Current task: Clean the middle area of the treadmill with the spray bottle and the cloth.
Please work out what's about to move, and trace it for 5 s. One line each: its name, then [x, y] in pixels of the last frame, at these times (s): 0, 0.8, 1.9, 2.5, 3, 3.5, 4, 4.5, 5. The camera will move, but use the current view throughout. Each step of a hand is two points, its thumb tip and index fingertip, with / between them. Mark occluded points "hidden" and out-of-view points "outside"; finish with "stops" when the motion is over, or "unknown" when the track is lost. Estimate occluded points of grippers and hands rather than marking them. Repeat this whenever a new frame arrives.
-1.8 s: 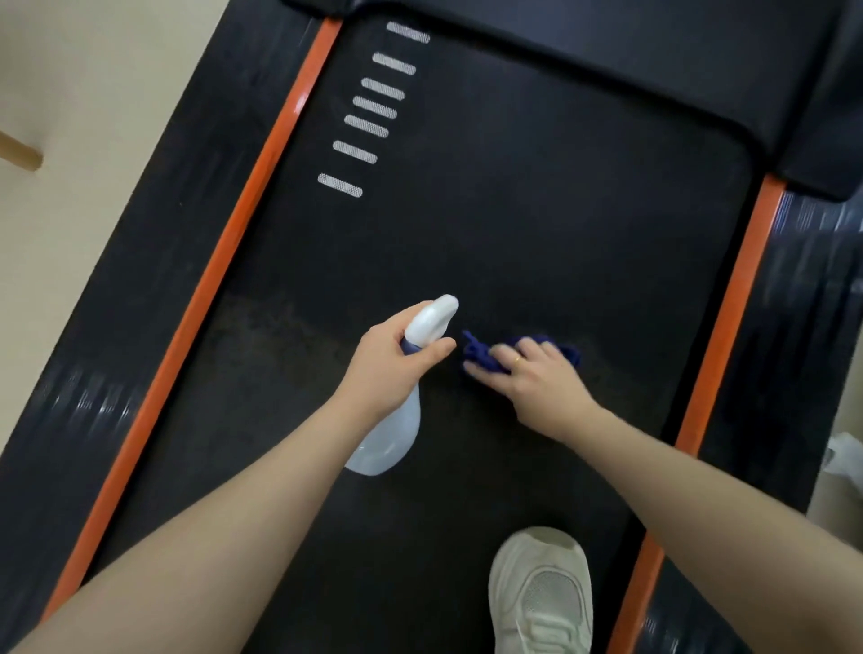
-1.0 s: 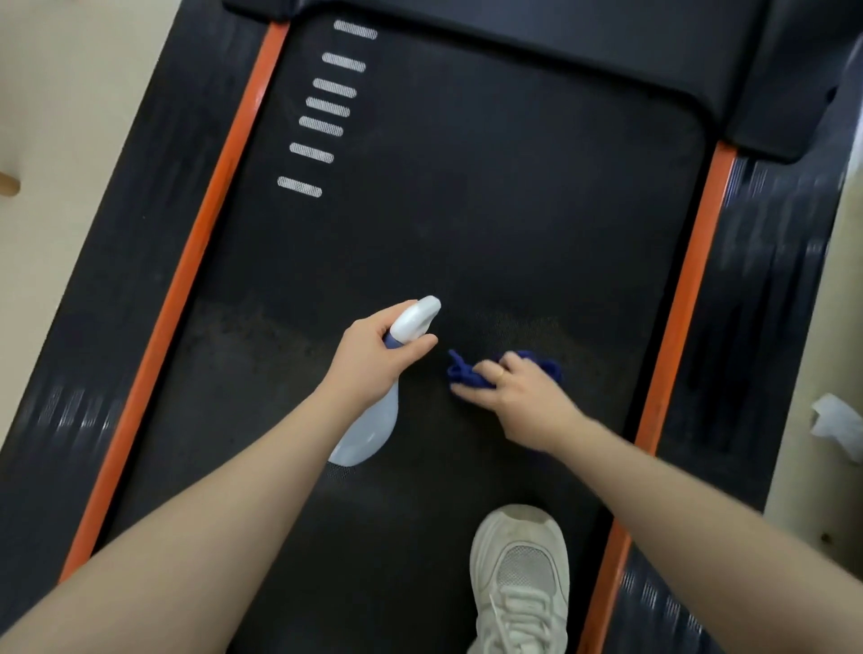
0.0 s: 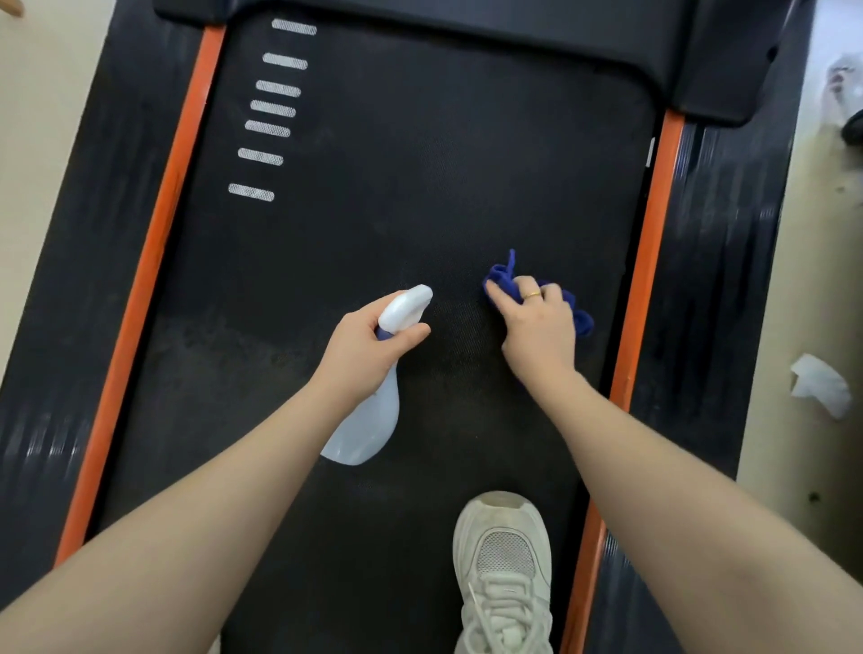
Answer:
translucent white spray bottle: [376, 380] [357, 375] [392, 388] [413, 393] [417, 411] [447, 432] [364, 388] [366, 380] [357, 375]
dark blue cloth: [535, 301] [474, 300] [539, 341] [596, 340] [599, 344] [637, 391] [511, 355] [493, 355] [477, 331]
left hand: [422, 323]/[422, 287] [389, 312]/[392, 291] [447, 343]/[449, 308] [480, 351]/[480, 321] [492, 377]/[478, 359] [532, 418]/[519, 396] [409, 331]/[394, 291] [408, 332]/[406, 303] [392, 331]/[386, 291]
right hand: [518, 333]/[495, 287] [462, 321]/[440, 303] [527, 357]/[506, 340] [589, 349]/[574, 322] [592, 344]/[582, 304] [655, 386]/[654, 335] [492, 369]/[480, 334] [482, 394]/[456, 361] [461, 352]/[440, 322]

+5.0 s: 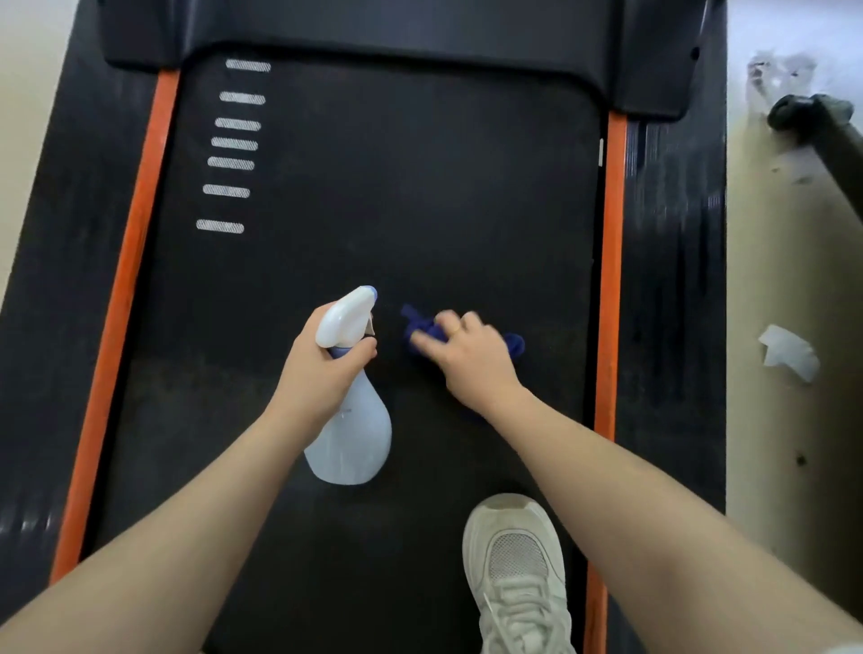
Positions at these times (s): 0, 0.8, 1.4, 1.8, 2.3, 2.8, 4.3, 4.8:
translucent white spray bottle: [348, 394] [422, 393] [415, 391] [364, 399] [261, 426] [111, 464] [66, 508] [75, 506]
dark blue cloth: [461, 338] [582, 357] [571, 331] [519, 364] [450, 346] [308, 356] [201, 366] [206, 397]
left hand: [377, 345]/[367, 308] [466, 343]/[463, 309] [455, 337]/[450, 304] [390, 353]/[391, 314] [273, 375]/[275, 329] [129, 408]/[132, 366] [88, 442]/[65, 402] [96, 441]/[85, 396]
right hand: [448, 361]/[424, 334] [568, 353]/[548, 331] [563, 335]/[556, 297] [504, 368]/[488, 340] [440, 365]/[422, 331] [282, 369]/[260, 343] [183, 363]/[156, 336] [198, 418]/[167, 387]

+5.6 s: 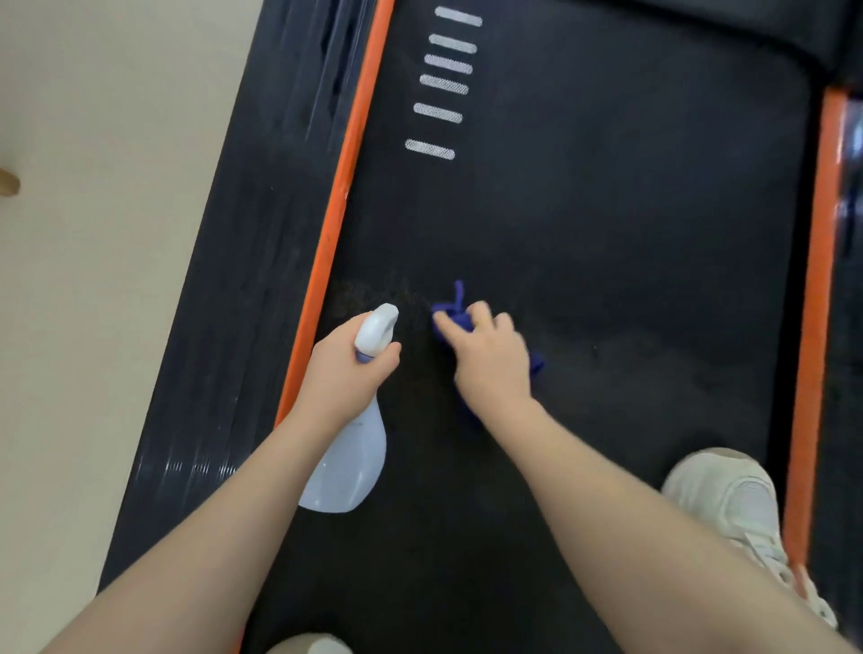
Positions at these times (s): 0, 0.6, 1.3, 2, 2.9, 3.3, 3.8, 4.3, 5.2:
translucent white spray bottle: [353, 417] [401, 465] [322, 444] [298, 443] [322, 447] [263, 424] [246, 461] [245, 381] [283, 469]
dark blue cloth: [480, 352] [552, 364] [467, 308] [406, 309] [452, 341] [403, 356] [359, 320] [307, 198] [402, 332]
left hand: [394, 339]/[396, 309] [445, 402]/[431, 400] [337, 357]/[327, 360] [301, 373]/[312, 340] [334, 367]/[330, 350] [244, 352]/[234, 360] [234, 388]/[213, 395] [210, 325]/[205, 338] [287, 409]/[271, 382]
right hand: [466, 344]/[440, 302] [560, 338]/[536, 305] [453, 298]/[424, 260] [396, 316]/[362, 290] [443, 323]/[418, 285] [397, 332]/[371, 296] [354, 310]/[316, 264] [290, 198]/[244, 167] [381, 331]/[338, 307]

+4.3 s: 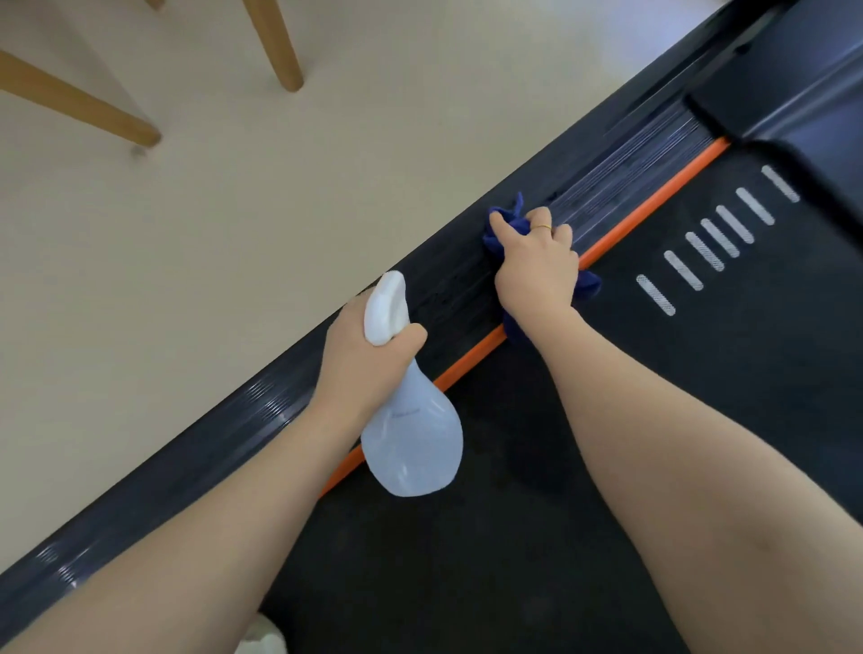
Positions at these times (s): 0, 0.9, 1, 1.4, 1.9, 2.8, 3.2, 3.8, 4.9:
translucent white spray bottle: [403, 392] [379, 488] [397, 497] [473, 568] [490, 616] [544, 586] [516, 550] [499, 540] [526, 604]
dark blue cloth: [530, 266] [525, 428] [551, 468] outside outside [606, 604] [594, 524] [618, 505] [692, 583]
left hand: [414, 332]/[396, 333] [418, 442]/[422, 409] [443, 452]/[445, 435] [560, 567]/[574, 524] [587, 630]/[572, 600] [620, 556]/[615, 513] [577, 504]/[569, 465] [553, 481]/[553, 450] [588, 570]/[603, 544]
right hand: [518, 257]/[500, 210] [510, 414]/[487, 366] [562, 447]/[540, 402] [710, 614]/[688, 538] outside/[727, 608] [588, 592]/[591, 535] [576, 527]/[554, 489] [597, 500]/[604, 451] [689, 562]/[690, 513]

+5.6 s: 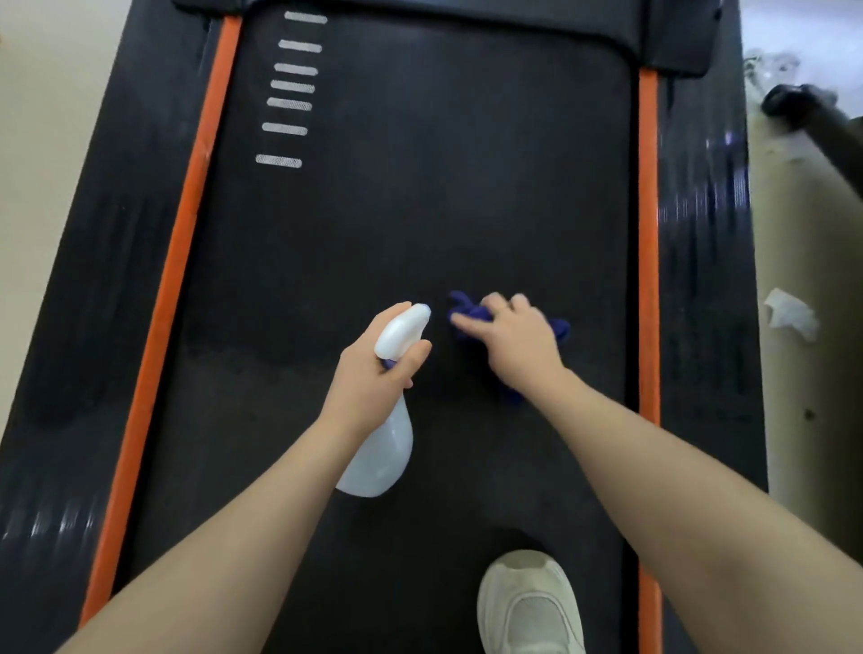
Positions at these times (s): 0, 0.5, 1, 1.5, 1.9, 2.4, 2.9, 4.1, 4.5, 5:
translucent white spray bottle: [383, 407] [385, 406] [393, 420] [410, 407] [433, 399] [447, 394] [439, 388] [436, 388] [439, 390] [446, 391]
dark blue cloth: [506, 337] [531, 340] [520, 408] [552, 398] [580, 392] [611, 375] [570, 370] [521, 376] [560, 364] [579, 375]
left hand: [422, 340]/[416, 302] [418, 353]/[414, 320] [433, 364]/[428, 331] [452, 353]/[452, 323] [478, 346]/[475, 316] [495, 345]/[492, 314] [478, 336]/[469, 306] [468, 335]/[464, 308] [475, 338]/[470, 309] [486, 342]/[483, 313]
right hand: [485, 330]/[451, 303] [523, 333]/[504, 290] [511, 408]/[476, 378] [547, 395]/[510, 369] [578, 389]/[544, 355] [610, 358]/[593, 326] [559, 383]/[559, 337] [506, 372]/[499, 348] [542, 386]/[541, 343] [584, 401]/[575, 358]

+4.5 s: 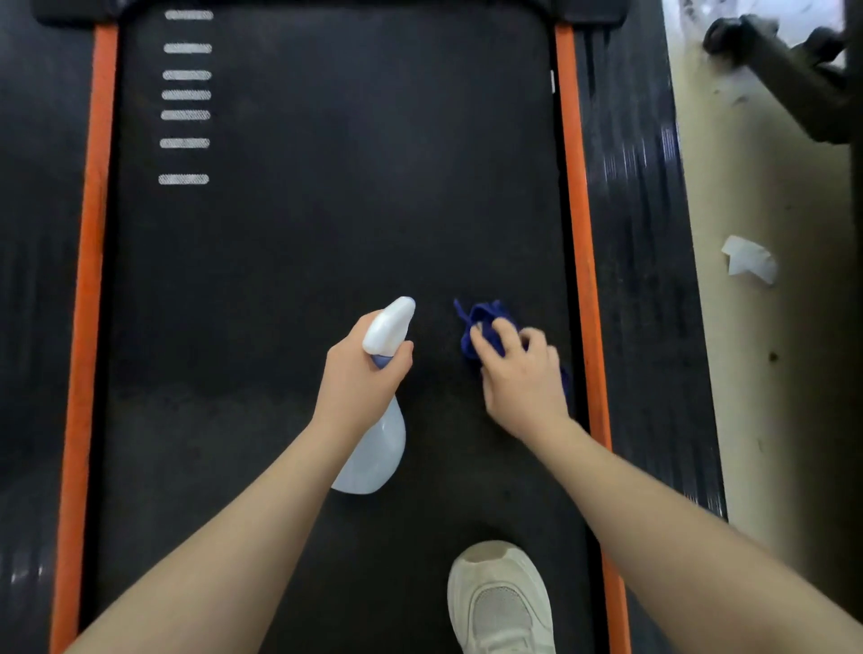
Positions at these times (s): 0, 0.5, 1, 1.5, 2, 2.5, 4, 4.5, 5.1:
translucent white spray bottle: [374, 402] [382, 401] [410, 392] [360, 412] [391, 444] [463, 448] [434, 351] [437, 353] [427, 425]
dark blue cloth: [506, 351] [528, 358] [553, 349] [488, 313] [522, 362] [611, 418] [532, 303] [514, 361] [553, 385]
left hand: [404, 343]/[397, 312] [417, 345]/[412, 314] [448, 335]/[445, 307] [382, 347]/[383, 323] [443, 390]/[444, 365] [523, 394]/[510, 399] [475, 309]/[483, 280] [483, 310]/[492, 278] [475, 377]/[478, 365]
right hand: [491, 375]/[484, 332] [535, 384]/[521, 342] [556, 366]/[548, 326] [490, 330]/[475, 302] [507, 372]/[499, 343] [610, 408]/[609, 375] [524, 338]/[514, 296] [522, 373]/[505, 346] [554, 404]/[542, 373]

